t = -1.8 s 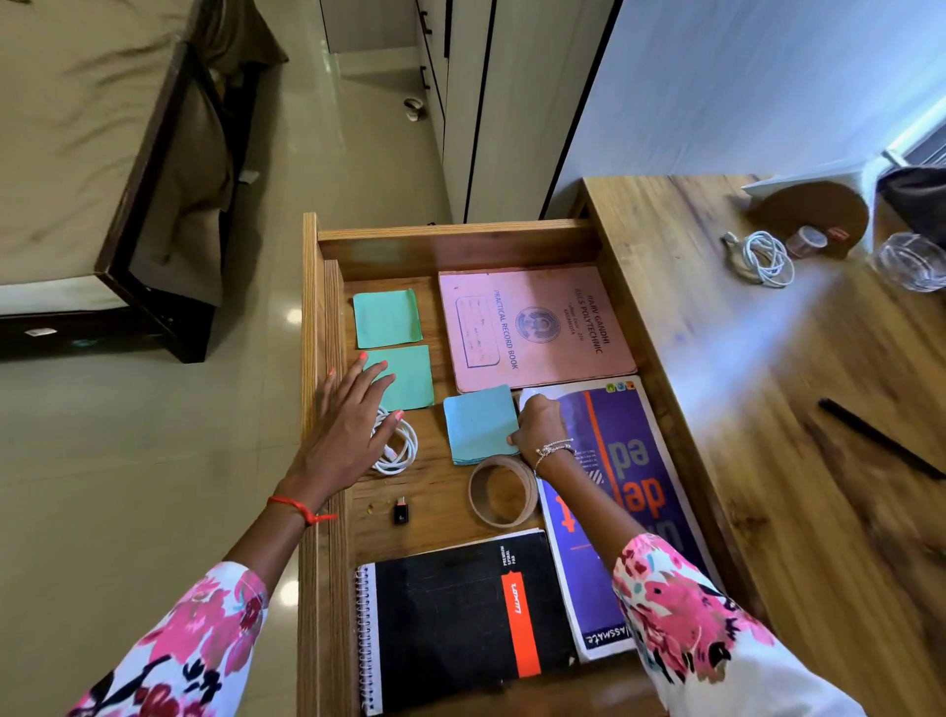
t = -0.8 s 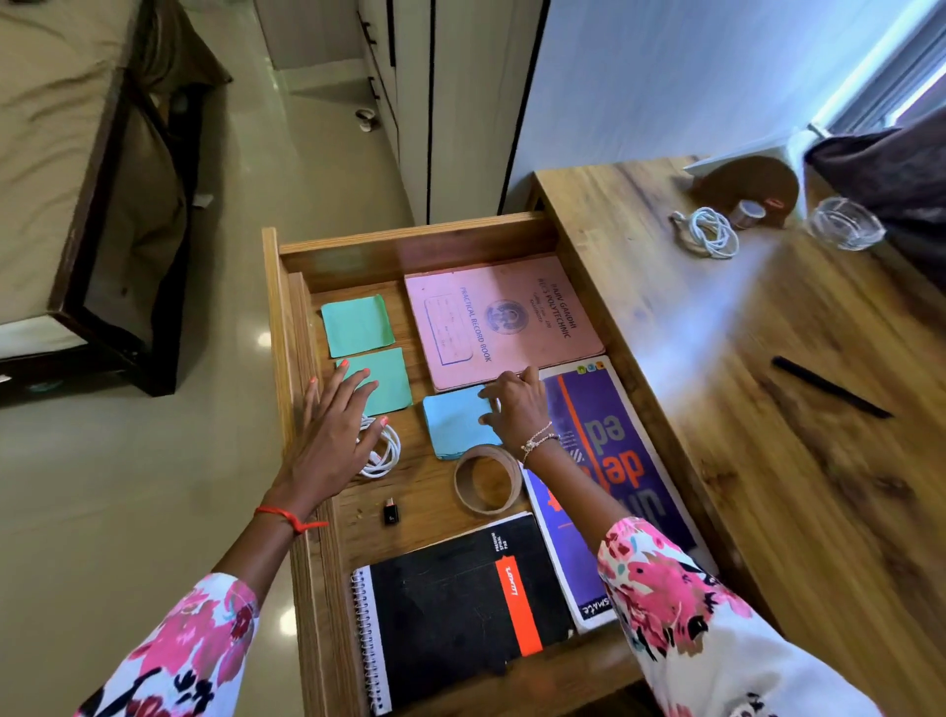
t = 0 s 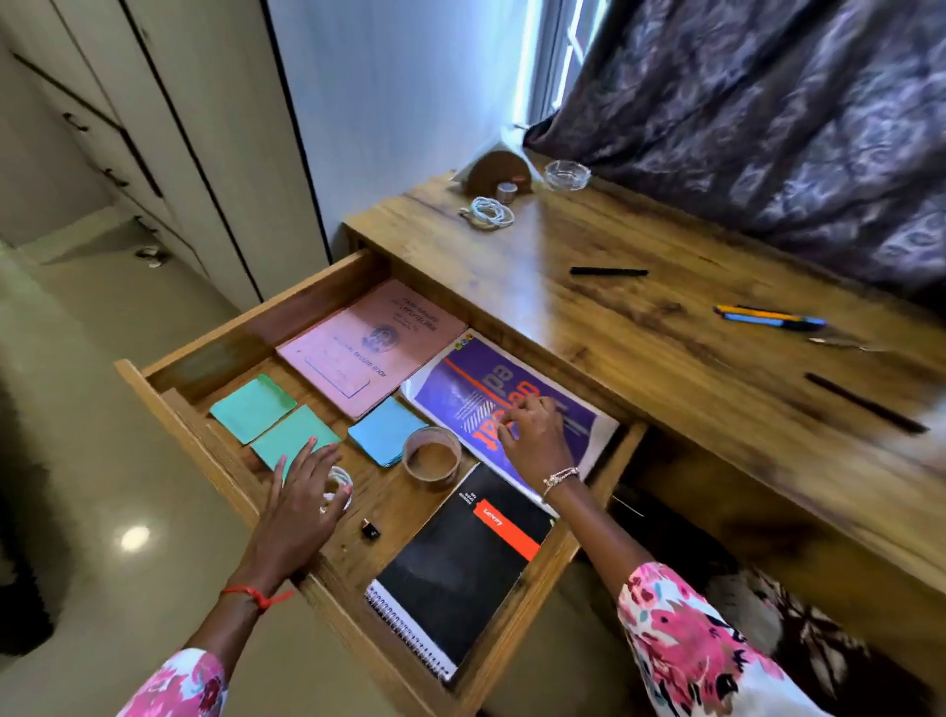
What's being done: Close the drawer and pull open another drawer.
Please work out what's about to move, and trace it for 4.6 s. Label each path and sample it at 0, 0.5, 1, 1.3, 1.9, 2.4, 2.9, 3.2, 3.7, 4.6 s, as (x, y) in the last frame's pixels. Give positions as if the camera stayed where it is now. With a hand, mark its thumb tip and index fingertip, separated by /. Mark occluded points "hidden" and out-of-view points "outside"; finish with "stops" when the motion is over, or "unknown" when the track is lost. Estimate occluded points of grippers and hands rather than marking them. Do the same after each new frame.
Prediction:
wooden drawer: (392, 451) (392, 451) (378, 447) (381, 444) (425, 407) (467, 379) (479, 368) (480, 375) (469, 375) (481, 377)
left hand: (346, 482)/(340, 450) (312, 591)/(332, 525) (230, 542)/(267, 485) (216, 545)/(257, 479) (300, 469)/(330, 413) (399, 376)/(423, 339) (441, 343)/(466, 305) (454, 334)/(487, 278) (468, 315)/(494, 286) (528, 359)/(552, 342)
right hand: (501, 422)/(503, 421) (443, 574)/(457, 563) (239, 635)/(302, 577) (249, 630)/(325, 553) (339, 540)/(396, 476) (444, 440)/(483, 375) (502, 390)/(523, 331) (526, 380)/(537, 316) (529, 364)/(533, 323) (545, 407)/(571, 369)

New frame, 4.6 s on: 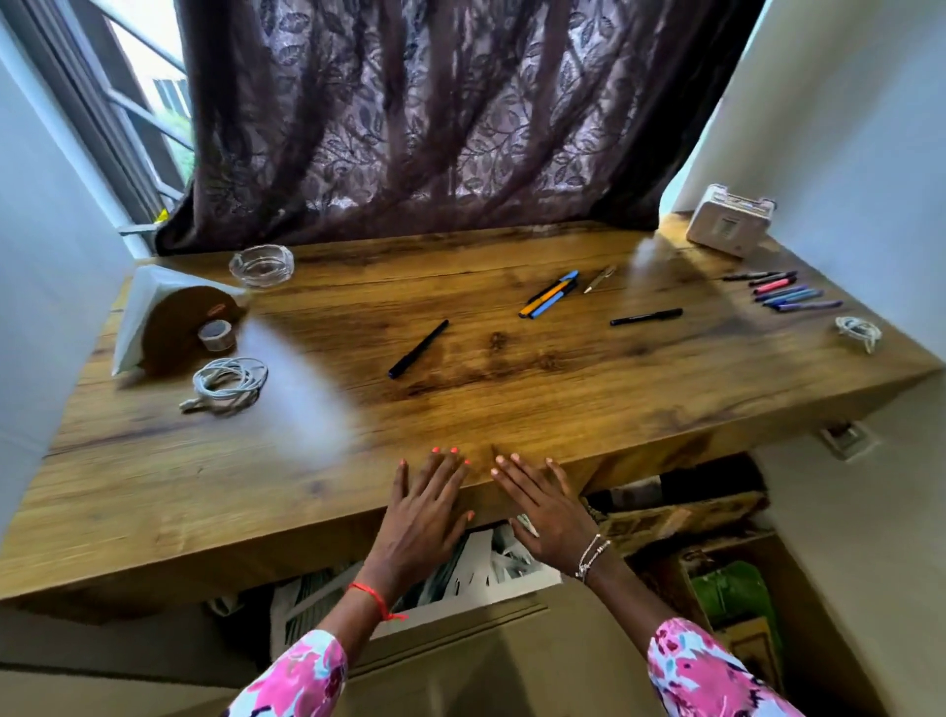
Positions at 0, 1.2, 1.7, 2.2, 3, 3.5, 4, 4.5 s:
wooden drawer: (754, 432) (754, 432) (757, 431) (765, 441) (853, 484) (877, 532) (897, 563) (909, 579)
left hand: (469, 516)/(460, 471) (664, 485)/(687, 487) (621, 474)/(642, 459) (642, 489)/(666, 479) (827, 556)/(796, 508) (889, 646)/(838, 601) outside/(874, 667) outside/(901, 691)
right hand: (510, 533)/(497, 477) (777, 432)/(755, 446) (762, 434)/(720, 444) (784, 455)/(740, 470) (817, 509)/(811, 521) (878, 585)/(879, 599) (921, 652)/(918, 659) (940, 675)/(926, 676)

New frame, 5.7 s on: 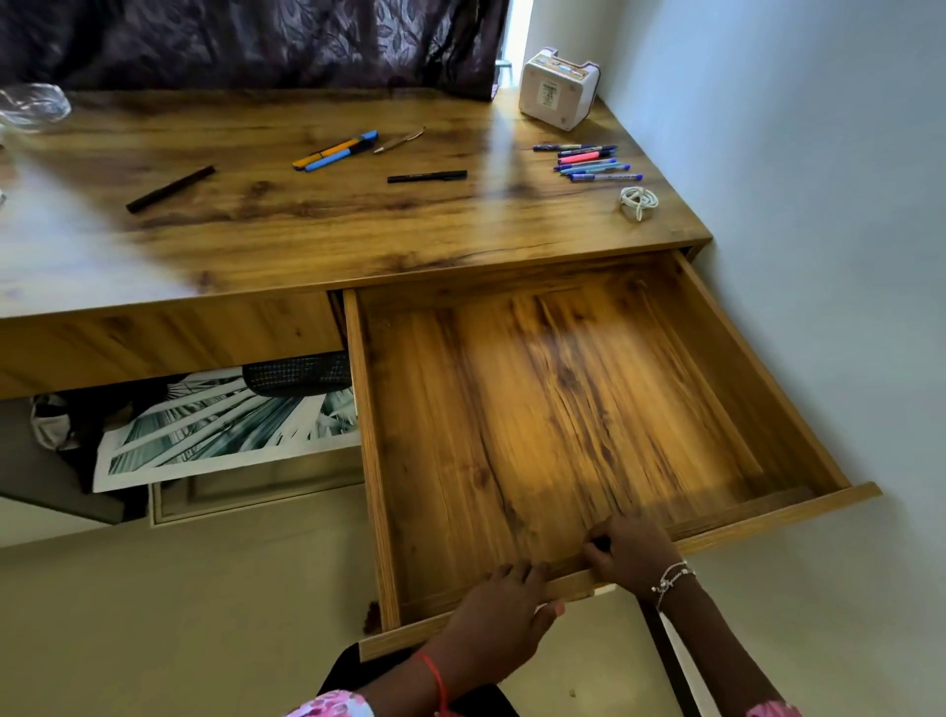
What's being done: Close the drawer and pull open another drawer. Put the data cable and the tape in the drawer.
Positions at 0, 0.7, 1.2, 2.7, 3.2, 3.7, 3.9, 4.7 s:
wooden drawer: (569, 429) (529, 394) stops
coiled white data cable: hidden outside outside outside (2, 166) (344, 233) (415, 299) (411, 348)
left hand: (561, 599)/(547, 560) (244, 347)/(257, 317) (104, 262)/(109, 240) outside (20, 264)/(12, 224) (298, 312)/(326, 280) (350, 351)/(383, 321) (330, 318)/(354, 296)
right hand: (577, 536)/(585, 537) (330, 333)/(340, 340) (212, 246)/(228, 263) outside (42, 177)/(34, 169) (368, 254)/(365, 248) (431, 322)/(429, 321) (438, 323)/(442, 314)

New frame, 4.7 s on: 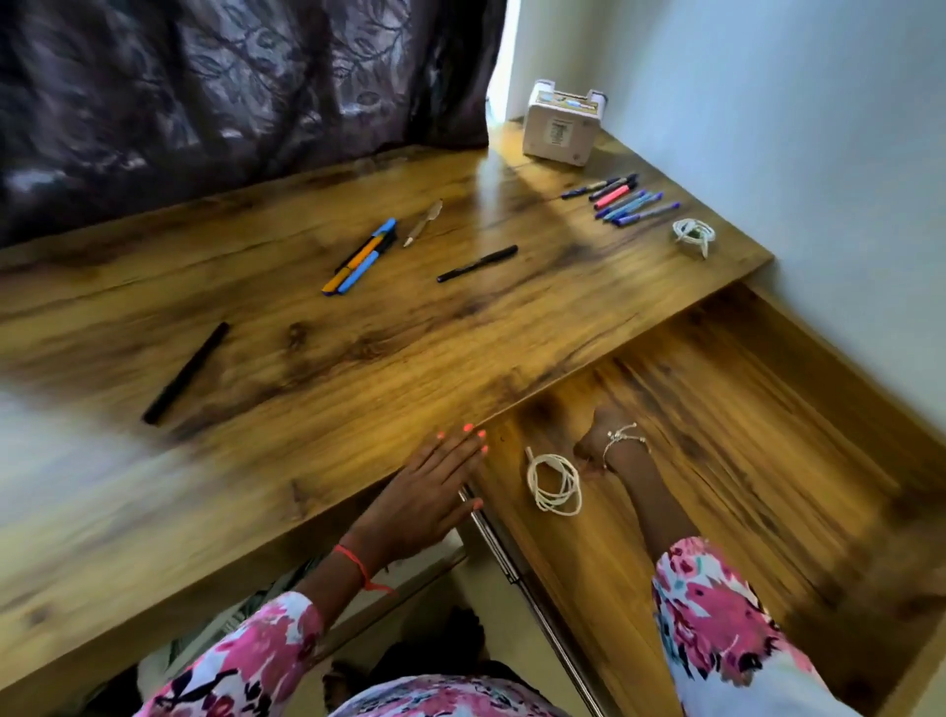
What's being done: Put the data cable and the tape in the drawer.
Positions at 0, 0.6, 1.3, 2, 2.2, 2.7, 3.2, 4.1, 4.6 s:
small tape roll: outside outside outside outside outside outside (465, 381) (634, 579) (635, 578)
left hand: (481, 497)/(480, 449) (27, 513)/outside outside outside outside outside (428, 507)/(417, 412) (621, 701)/(632, 660) (628, 700)/(605, 661)
right hand: (570, 444)/(585, 440) (165, 329)/(173, 328) outside outside outside outside (455, 405)/(479, 371) (619, 593)/(630, 560) (626, 554)/(636, 524)

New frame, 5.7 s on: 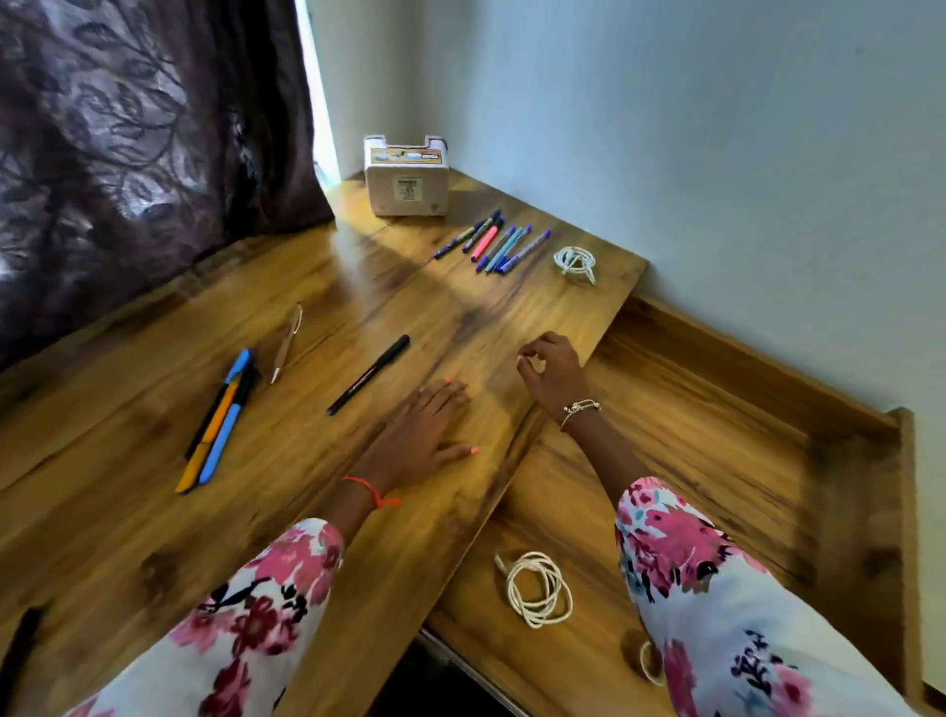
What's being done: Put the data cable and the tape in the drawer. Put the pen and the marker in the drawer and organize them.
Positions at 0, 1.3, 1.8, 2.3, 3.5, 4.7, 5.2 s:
small coiled white cable: (575, 262) (616, 352) (772, 617) (755, 639) hidden hidden hidden
long black marker: (18, 653) (18, 653) (18, 653) (18, 653) (18, 653) (96, 539) (112, 526)
left hand: (479, 443)/(471, 392) (496, 442)/(489, 375) (619, 660)/(644, 582) (610, 715)/(617, 644) (221, 557)/(184, 511) (67, 507)/(89, 515) (93, 490)/(113, 493)
right hand: (520, 359)/(520, 357) (621, 378)/(615, 375) (756, 642)/(752, 621) (747, 649)/(750, 630) (293, 453)/(295, 451) (189, 398)/(208, 392) (212, 395)/(202, 403)

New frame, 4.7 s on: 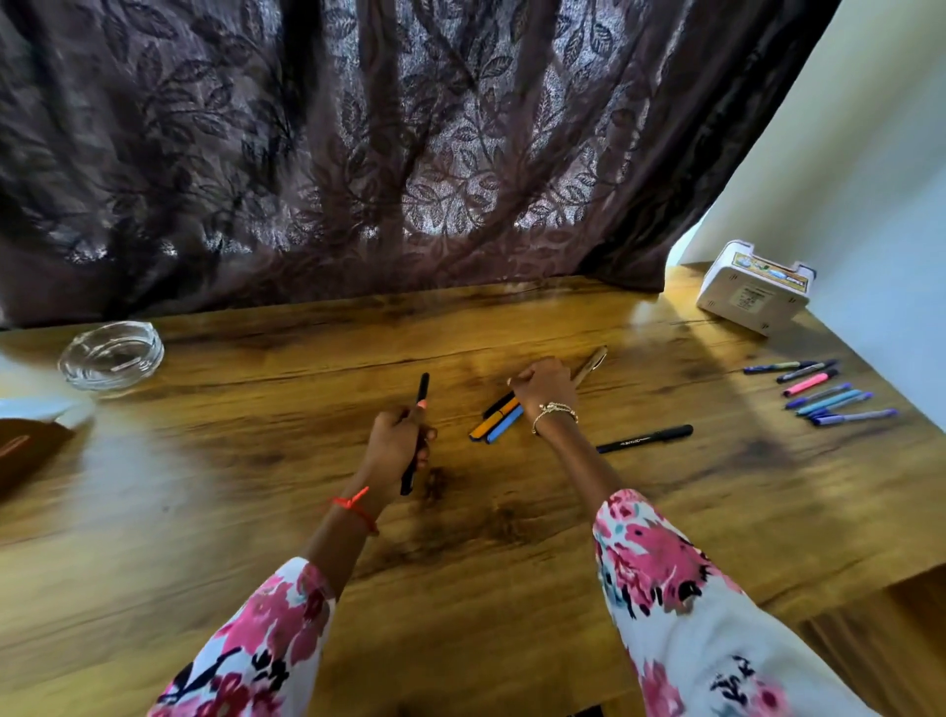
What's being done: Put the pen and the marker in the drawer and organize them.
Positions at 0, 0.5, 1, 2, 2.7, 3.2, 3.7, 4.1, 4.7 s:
long black marker: (415, 433) (421, 427) (418, 426) (417, 422) (465, 426) (476, 435) (499, 450) (570, 489) (802, 690)
bunch of orange, blue and black pens: (503, 415) (508, 414) (507, 415) (476, 402) (475, 421) (486, 428) (507, 450) (566, 479) (772, 680)
brown pen with silver tip: (588, 367) (588, 367) (588, 367) (588, 367) (557, 373) (529, 378) (512, 429) (585, 467) (849, 698)
black capped pen: (646, 438) (646, 438) (646, 438) (646, 438) (646, 438) (646, 438) (635, 435) (627, 453) outside
left hand: (422, 403)/(430, 416) (433, 401)/(442, 410) (428, 400)/(441, 408) (421, 403)/(432, 412) (475, 387)/(486, 396) (487, 389)/(499, 392) (516, 411)/(522, 423) (587, 446)/(595, 457) (832, 669)/(850, 691)
right hand: (511, 376)/(520, 378) (520, 382)/(508, 383) (513, 381)/(505, 377) (503, 410)/(489, 388) (554, 346)/(556, 366) (519, 382)/(527, 395) (650, 431)/(639, 410) (618, 460)/(616, 459) (828, 695)/(839, 710)

